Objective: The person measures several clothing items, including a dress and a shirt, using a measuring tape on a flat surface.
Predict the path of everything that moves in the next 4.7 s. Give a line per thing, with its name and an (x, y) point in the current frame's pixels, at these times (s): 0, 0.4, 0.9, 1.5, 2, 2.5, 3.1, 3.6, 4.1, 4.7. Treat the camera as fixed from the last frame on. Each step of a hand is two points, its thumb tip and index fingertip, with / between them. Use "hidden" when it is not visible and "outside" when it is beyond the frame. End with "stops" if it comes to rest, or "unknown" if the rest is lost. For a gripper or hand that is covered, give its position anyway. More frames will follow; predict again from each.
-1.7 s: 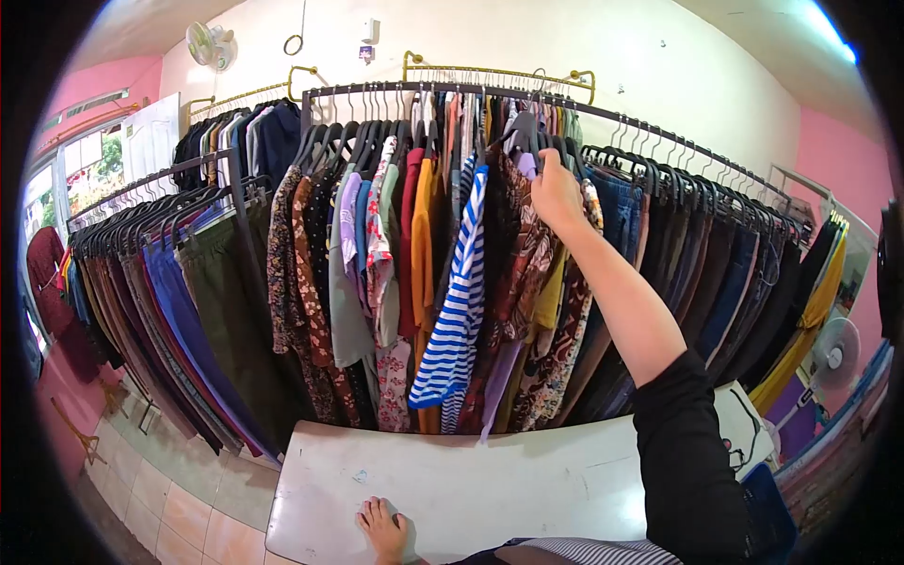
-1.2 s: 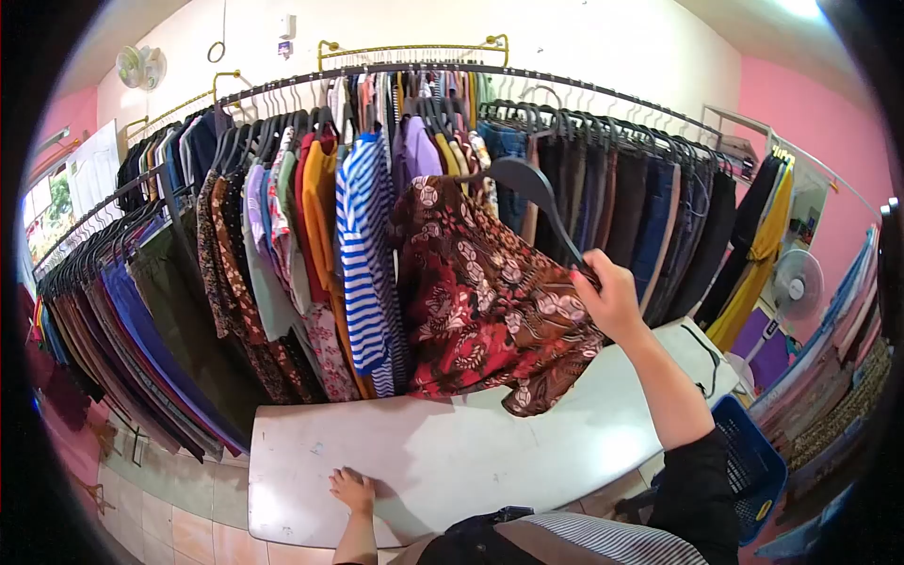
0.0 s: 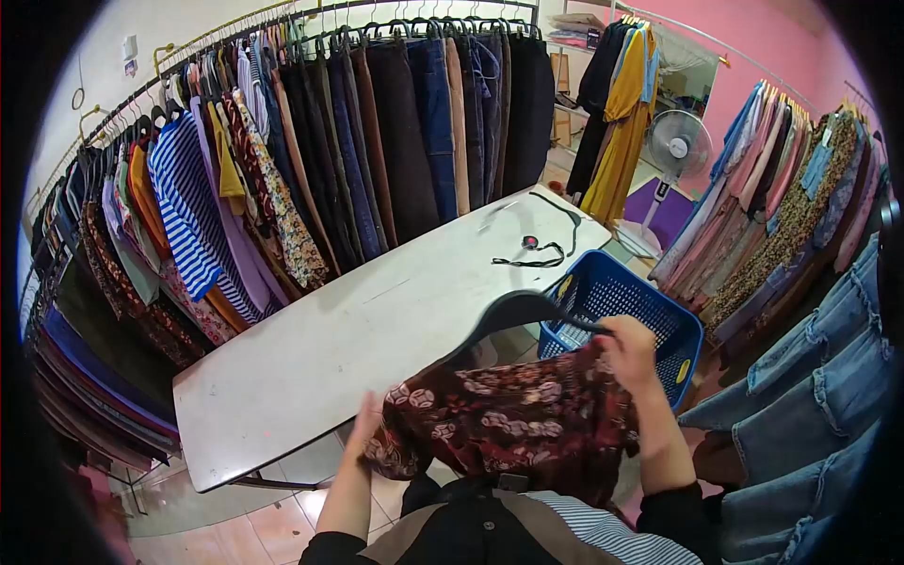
red and brown floral batik dress on hanger: (508, 424) (439, 394) (395, 376) (380, 343) (389, 357) (393, 353) (385, 338) stops
retractable measuring tape with black strap: (530, 243) (530, 243) (530, 243) (530, 243) (530, 243) (530, 243) (530, 243) (525, 244) (426, 284) (388, 316)
left hand: (382, 401)/(404, 389) (341, 380)/(345, 379) (346, 362)/(331, 344) (324, 303)/(317, 286) (325, 342)/(304, 337) (350, 338)/(329, 328) (331, 307)/(315, 299) (355, 340)/(334, 329) (331, 362)/(305, 356) (380, 328)/(381, 328)
right hand: (603, 338)/(604, 327) (455, 285)/(455, 276) (398, 313)/(396, 298) (379, 262)/(377, 248) (451, 271)/(452, 269) (418, 297)/(416, 279) (409, 268)/(405, 255) (523, 250)/(530, 239) (427, 293)/(423, 279) (394, 312)/(383, 305)

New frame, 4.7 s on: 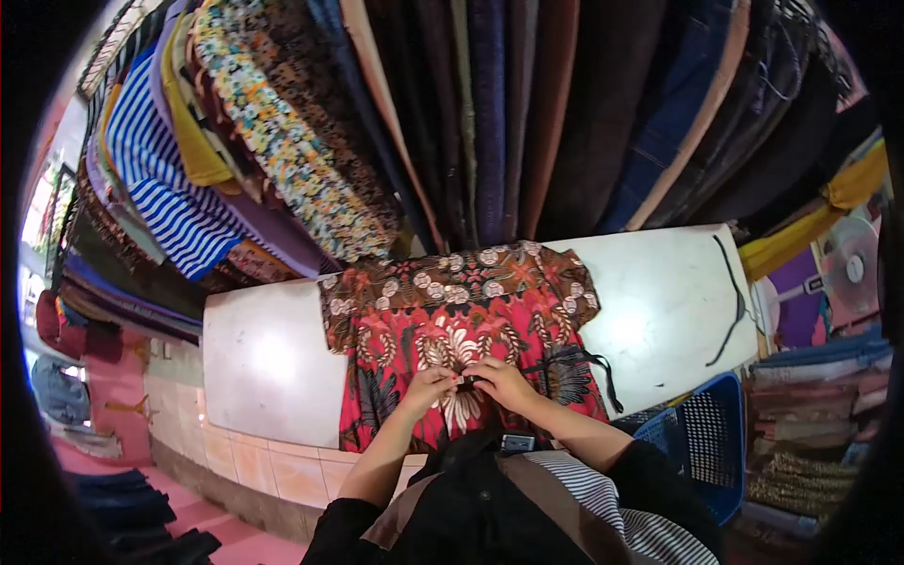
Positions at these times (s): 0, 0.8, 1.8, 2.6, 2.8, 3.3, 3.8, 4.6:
red and brown floral batik dress on hanger: (463, 350) (463, 350) (434, 374) (382, 384) (398, 375) (494, 344) (490, 348) (490, 332)
retractable measuring tape with black strap: (468, 380) (587, 327) (521, 392) (460, 355) (508, 361) (679, 343) (687, 331) (415, 375)
left hand: (453, 380)/(455, 376) (359, 344)/(359, 344) (364, 396)/(322, 386) (310, 385)/(286, 386) (334, 348)/(310, 344) (536, 300)/(529, 273) (382, 335)/(358, 318) (382, 370)/(389, 367)
right hand: (477, 386)/(467, 373) (589, 337)/(585, 321) (519, 401)/(526, 384) (463, 361)/(473, 333) (506, 368)/(521, 345) (677, 345)/(693, 337) (685, 329)/(701, 326) (414, 382)/(412, 366)

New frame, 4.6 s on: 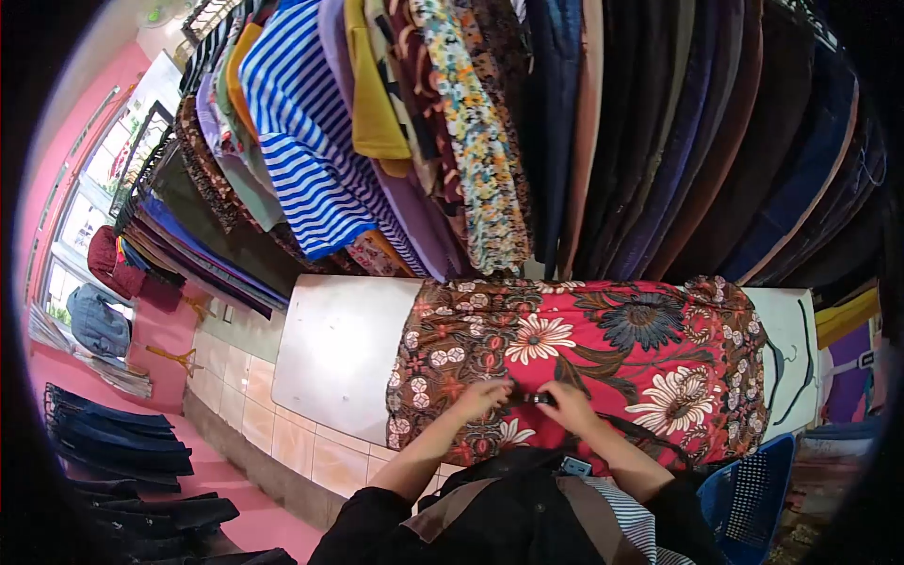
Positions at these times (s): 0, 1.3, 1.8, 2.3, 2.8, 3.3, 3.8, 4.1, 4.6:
retractable measuring tape with black strap: (541, 400) (623, 383) (648, 379) (765, 377) (754, 381) (739, 382) (850, 371) (792, 386) (788, 389)
left hand: (504, 390)/(509, 387) (470, 375)/(468, 350) (514, 406)/(507, 370) (511, 403)/(502, 367) (537, 412)/(534, 372) (580, 400)/(573, 363) (560, 386)/(557, 383) (541, 400)/(537, 398) (515, 422)/(461, 405)
right hand: (540, 406)/(542, 390) (619, 392)/(612, 384) (648, 385)/(650, 371) (759, 379)/(766, 371) (753, 385)/(758, 375) (740, 384)/(746, 374) (846, 368)/(853, 370) (791, 389)/(798, 388) (743, 403)/(749, 399)

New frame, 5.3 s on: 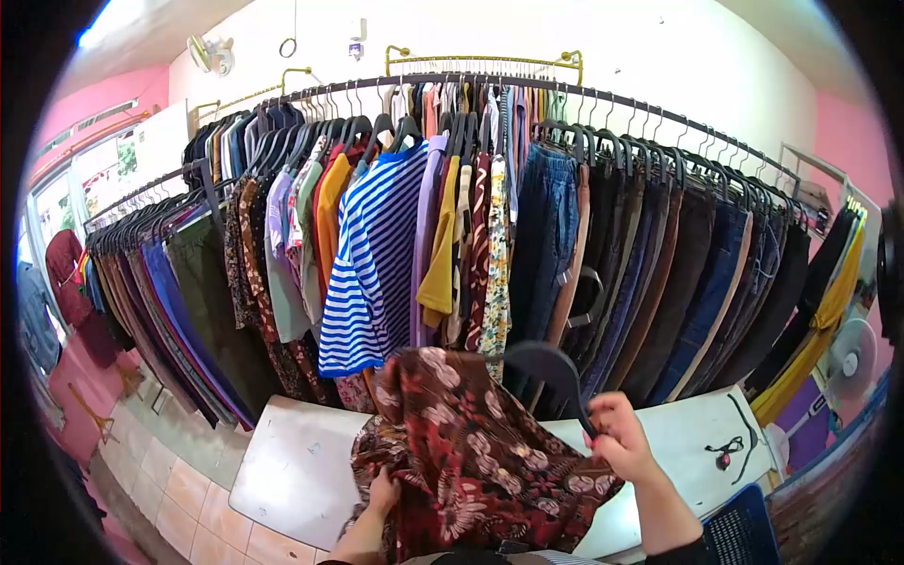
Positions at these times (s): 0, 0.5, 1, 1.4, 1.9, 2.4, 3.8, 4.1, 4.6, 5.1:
red and brown floral batik dress on hanger: (473, 466) (453, 384) (437, 377) (435, 315) (410, 289) (406, 316) stops
lavender long-sleeve polo shirt on hanger: (425, 240) (425, 240) (425, 240) (425, 240) (425, 240) (356, 214) (642, 469) (708, 561) outside outside
left hand: (395, 478)/(389, 468) (412, 361)/(413, 356) (412, 496)/(386, 463) (396, 389)/(392, 368) (350, 480)/(335, 465) (352, 480)/(336, 465) (490, 497)/(449, 450) (581, 551)/(593, 506) outside outside
right hand: (599, 443)/(592, 404) (435, 237)/(443, 183) (413, 161)/(427, 140) (411, 118)/(420, 102) (405, 155)/(420, 142) (436, 158)/(435, 142) (771, 552)/(805, 520) unknown

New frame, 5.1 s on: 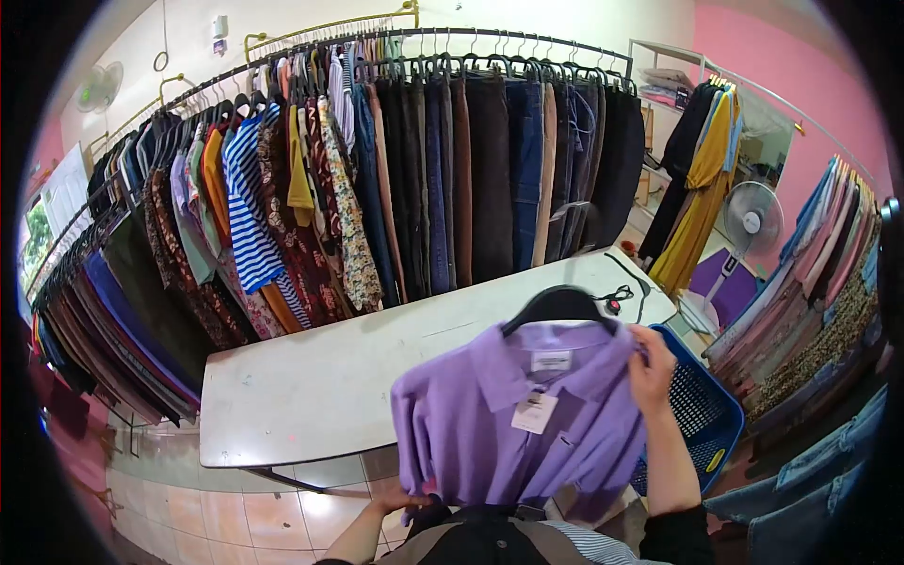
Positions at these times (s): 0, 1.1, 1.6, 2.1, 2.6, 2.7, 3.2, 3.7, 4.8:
retractable measuring tape with black strap: (613, 305) (613, 305) (613, 305) (613, 305) (613, 305) (613, 305) (613, 305) (613, 305) (684, 270)
lavender long-sleeve polo shirt on hanger: (516, 424) (421, 370) (419, 366) (426, 363) stops
left hand: (428, 506)/(427, 496) (386, 355)/(373, 334) (380, 332)/(368, 314) (346, 380)/(328, 371) (326, 416)/(320, 412) (321, 409)/(318, 408) (287, 403)/(275, 400) (330, 397)/(307, 386) (432, 330)/(426, 318)
right hand: (637, 352)/(632, 330) (447, 303)/(448, 297) (439, 289)/(438, 286) (520, 352)/(526, 345) (552, 314)/(556, 305) (560, 323)/(562, 314) (566, 323)/(569, 315) (576, 336)/(586, 334) (677, 273)/(684, 270)

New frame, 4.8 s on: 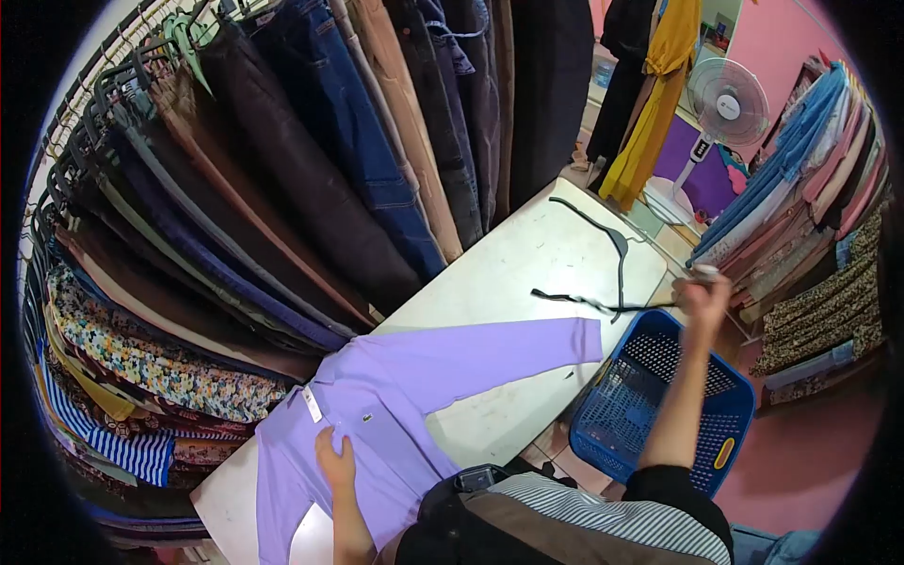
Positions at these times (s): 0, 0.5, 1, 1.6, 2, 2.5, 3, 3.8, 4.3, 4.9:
retractable measuring tape with black strap: (702, 277) (455, 405) (601, 324) (615, 322) (527, 356) (310, 450) (284, 439) (427, 424) (448, 402) (379, 402)
left hand: (345, 441)/(331, 428) (444, 409)/(451, 401) (365, 357)/(364, 355) (372, 351)/(368, 348) (320, 418)/(318, 415) (268, 556)/(267, 555) outside (293, 509)/(292, 506) (306, 501)/(306, 499) (364, 505)/(329, 504)
right hand: (692, 287)/(701, 273) (452, 412)/(462, 409) (586, 326)/(599, 328) (607, 325)/(620, 325) (526, 358)/(530, 353) (299, 467)/(305, 450) (276, 451)/(286, 435) (427, 423)/(441, 414) (435, 409)/(449, 398) (377, 416)/(377, 396)

